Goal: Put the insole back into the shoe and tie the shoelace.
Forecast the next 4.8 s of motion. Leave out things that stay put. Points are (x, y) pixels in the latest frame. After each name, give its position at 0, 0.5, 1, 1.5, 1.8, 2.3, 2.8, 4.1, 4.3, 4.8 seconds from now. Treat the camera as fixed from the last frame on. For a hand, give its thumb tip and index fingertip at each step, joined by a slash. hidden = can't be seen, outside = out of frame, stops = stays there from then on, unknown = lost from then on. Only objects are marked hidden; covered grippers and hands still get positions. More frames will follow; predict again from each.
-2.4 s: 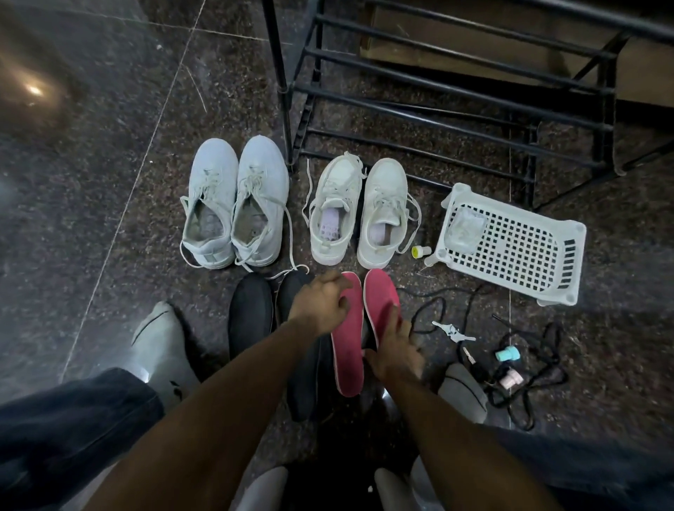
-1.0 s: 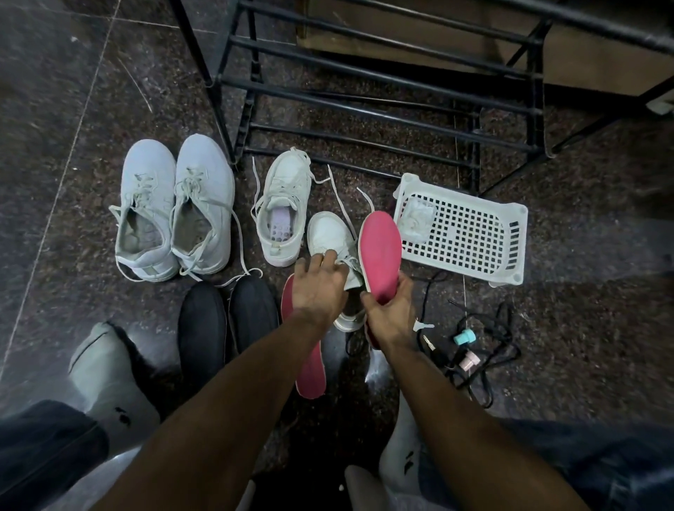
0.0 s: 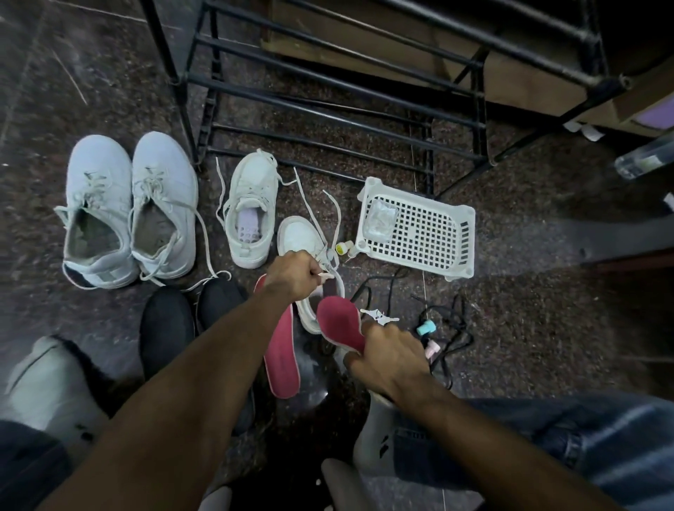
cream sneaker: (311, 274) (311, 271) (308, 270) (311, 273) (310, 273) (311, 272) (310, 273) (311, 234) stops
cream sneaker: (251, 209) (251, 209) (251, 209) (251, 209) (251, 209) (251, 209) (251, 209) (251, 209) (257, 241) (259, 244)
pink insole: (353, 335) (322, 296) (321, 295) (326, 301) (324, 300) (321, 298) hidden (324, 258) stops
pink insole: (280, 342) (280, 342) (280, 342) (280, 342) (280, 342) (280, 342) (280, 342) (295, 328) (308, 345) (301, 336)
left hand: (322, 278)/(321, 271) (322, 277)/(322, 275) (319, 279)/(321, 272) (319, 281)/(321, 274) (318, 281)/(321, 275) (316, 283)/(322, 280) (320, 284)/(323, 280) (262, 272)/(271, 248) (278, 278)/(276, 282) (257, 254)/(257, 240)
right hand: (351, 351)/(363, 334) (313, 308)/(332, 298) (311, 299)/(327, 289) (332, 331)/(329, 313) (323, 303)/(322, 299) (313, 334)/(328, 324) (316, 328)/(321, 308) (304, 336)/(313, 338) (305, 348)/(325, 323) (298, 358)/(319, 313)

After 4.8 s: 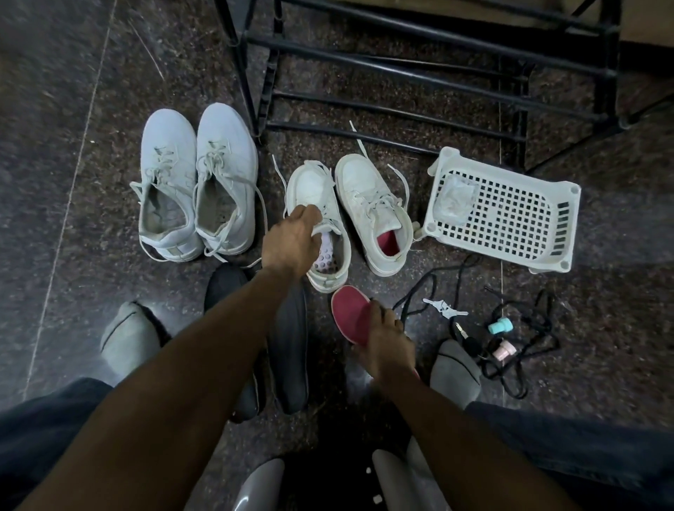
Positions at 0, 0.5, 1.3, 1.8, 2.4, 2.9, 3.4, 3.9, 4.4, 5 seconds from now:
cream sneaker: (317, 224) (317, 234) (310, 233) (310, 234) (311, 236) stops
pink insole: (358, 325) (380, 309) (323, 271) (323, 263) (324, 262) (323, 268) (322, 262) (323, 262) (322, 264) (323, 269)
left hand: (315, 235)/(315, 220) (320, 237)/(320, 233) (325, 240)/(325, 235) (325, 242)/(326, 238) (325, 242)/(325, 237) (326, 244)/(326, 237) (326, 244)/(326, 239) (326, 243)/(326, 237) (322, 240)/(325, 235) (313, 245)/(316, 236)
right hand: (352, 345)/(378, 300) (366, 316)/(393, 291) (312, 303)/(344, 252) (308, 270)/(339, 247) (326, 256)/(331, 263) (339, 303)/(326, 273) (327, 300)/(329, 287) (328, 305)/(329, 288) (334, 301)/(326, 280) (339, 301)/(329, 277)

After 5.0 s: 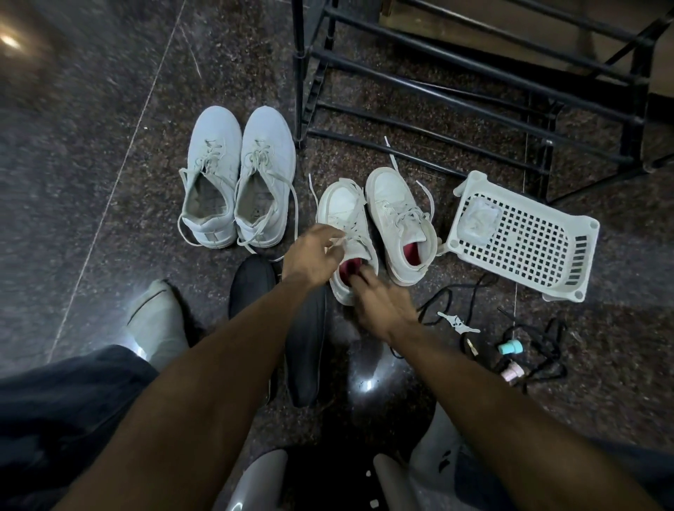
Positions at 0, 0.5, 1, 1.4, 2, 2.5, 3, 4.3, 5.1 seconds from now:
white sneaker: (264, 178) (264, 178) (264, 178) (264, 178) (264, 178) (267, 196) (277, 266) (275, 257) (275, 264)
black insole: (306, 337) (301, 328) (322, 327) (325, 337) (318, 328) (331, 326) (328, 277) (300, 243) (326, 318)
black insole: (252, 289) (252, 289) (252, 289) (251, 328) (105, 335) stops
left hand: (342, 246)/(345, 238) (245, 246)/(244, 234) (258, 237)/(260, 220) (245, 311)/(224, 306) (256, 245)/(256, 210) (272, 255)/(282, 230) (271, 301)/(260, 292) (273, 279)/(268, 281) (275, 258)/(269, 266)
right hand: (360, 302)/(352, 279) (308, 346)/(319, 343) (345, 338)/(348, 331) (346, 350)/(342, 335) (310, 372)/(347, 312) (337, 368)/(356, 308) (319, 315)/(353, 261) (300, 272)/(329, 225) (326, 347)/(348, 284)

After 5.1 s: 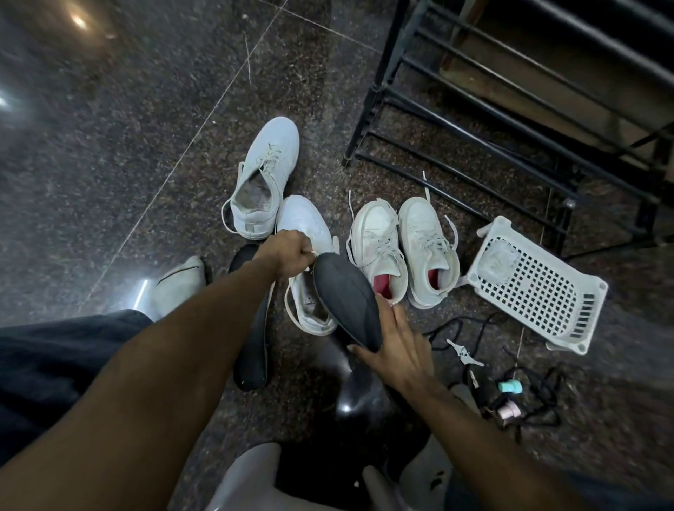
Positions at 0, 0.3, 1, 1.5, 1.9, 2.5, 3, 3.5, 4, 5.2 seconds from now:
white sneaker: (310, 263) (309, 264) (309, 265) (311, 267) (313, 270) (314, 270) (314, 270) (324, 212) (326, 194) (326, 194)
white sneaker: (264, 178) (264, 178) (264, 178) (264, 178) (264, 178) (264, 178) (264, 178) (269, 177) (266, 174) (273, 253)
black insole: (359, 316) (345, 325) (326, 313) (325, 292) (327, 300) (325, 300) (326, 298) (327, 229) (330, 219) (330, 219)
black insole: (254, 332) (254, 332) (254, 332) (254, 332) (254, 332) (254, 332) (254, 332) (254, 332) (249, 307) (343, 334)
left hand: (313, 257)/(304, 263) (312, 260)/(305, 268) (314, 264)/(307, 271) (319, 266)/(314, 271) (320, 268)/(319, 271) (319, 270)/(318, 273) (320, 270)/(319, 273) (266, 213)/(263, 197) (260, 221)/(271, 210) (275, 279)/(271, 269)
right hand: (349, 346)/(378, 292) (345, 354)/(359, 313) (315, 345)/(347, 298) (313, 296)/(339, 268) (346, 305)/(356, 278) (339, 338)/(327, 307) (319, 336)/(324, 323) (329, 255)/(321, 240) (256, 322)/(270, 322) (341, 367)/(369, 320)

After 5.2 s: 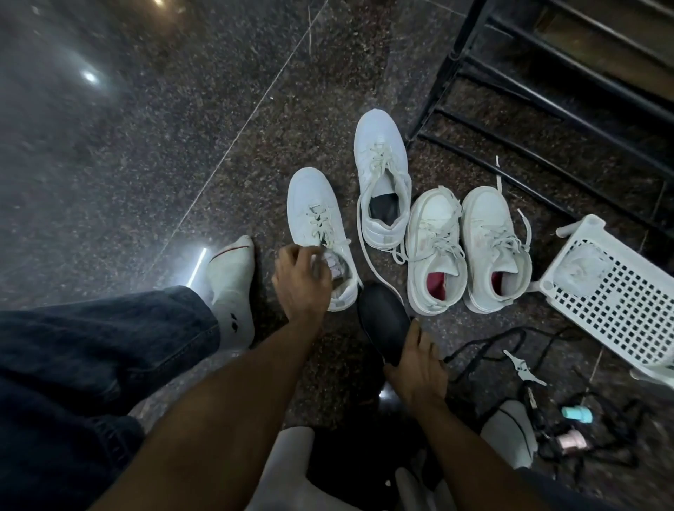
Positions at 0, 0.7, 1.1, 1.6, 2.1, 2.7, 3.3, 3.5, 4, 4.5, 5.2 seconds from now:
white sneaker: (321, 238) (322, 238) (324, 246) (329, 258) (332, 262) (335, 269) (337, 271) (339, 271) (336, 272) (336, 273) (339, 277)
black insole: (389, 332) (389, 330) (386, 277) (355, 242) (365, 242) (369, 254) (409, 333) (376, 317) (371, 322) (359, 301) (361, 310)
left hand: (322, 267)/(319, 256) (318, 258)/(323, 252) (315, 267)/(327, 267) (322, 282)/(330, 282) (339, 284)/(336, 269) (345, 273)/(337, 274) (352, 265)/(349, 268) (351, 266)/(347, 274) (351, 270)/(350, 273) (352, 272)/(349, 276) (356, 278)/(355, 282)
right hand: (382, 363)/(417, 318) (385, 359)/(418, 313) (372, 312)/(403, 271) (353, 272)/(377, 214) (362, 278)/(388, 223) (357, 284)/(390, 232) (434, 357)/(426, 307) (397, 342)/(403, 313) (378, 358)/(403, 305) (347, 316)/(374, 281) (377, 302)/(380, 300)

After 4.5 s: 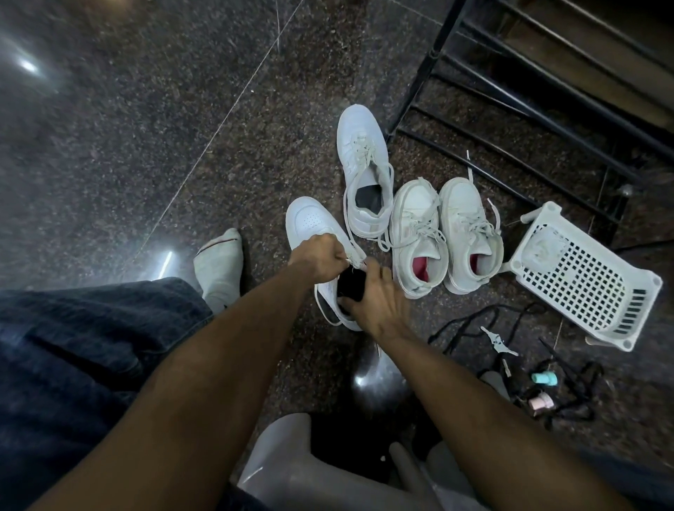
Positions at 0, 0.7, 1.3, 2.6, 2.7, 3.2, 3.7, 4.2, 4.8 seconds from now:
white sneaker: (326, 260) (330, 265) (333, 265) (336, 268) (335, 267) (335, 267) (337, 273) (333, 295) (337, 304)
black insole: (352, 284) (353, 294) (353, 296) (358, 296) (357, 296) (358, 298) (357, 304) (337, 331) (340, 338)
left hand: (342, 259)/(339, 263) (346, 265)/(345, 268) (347, 267)/(345, 272) (347, 269)/(345, 273) (347, 269)/(344, 273) (347, 268)/(345, 273) (346, 275)/(344, 278) (332, 313)/(319, 302) (293, 300)/(289, 289)
right hand: (341, 300)/(364, 266) (367, 287)/(369, 285) (363, 300)/(369, 294) (352, 313)/(368, 312) (352, 312)/(368, 313) (346, 323)/(371, 307) (356, 339)/(363, 324) (368, 319)/(362, 302) (403, 325)/(391, 319)

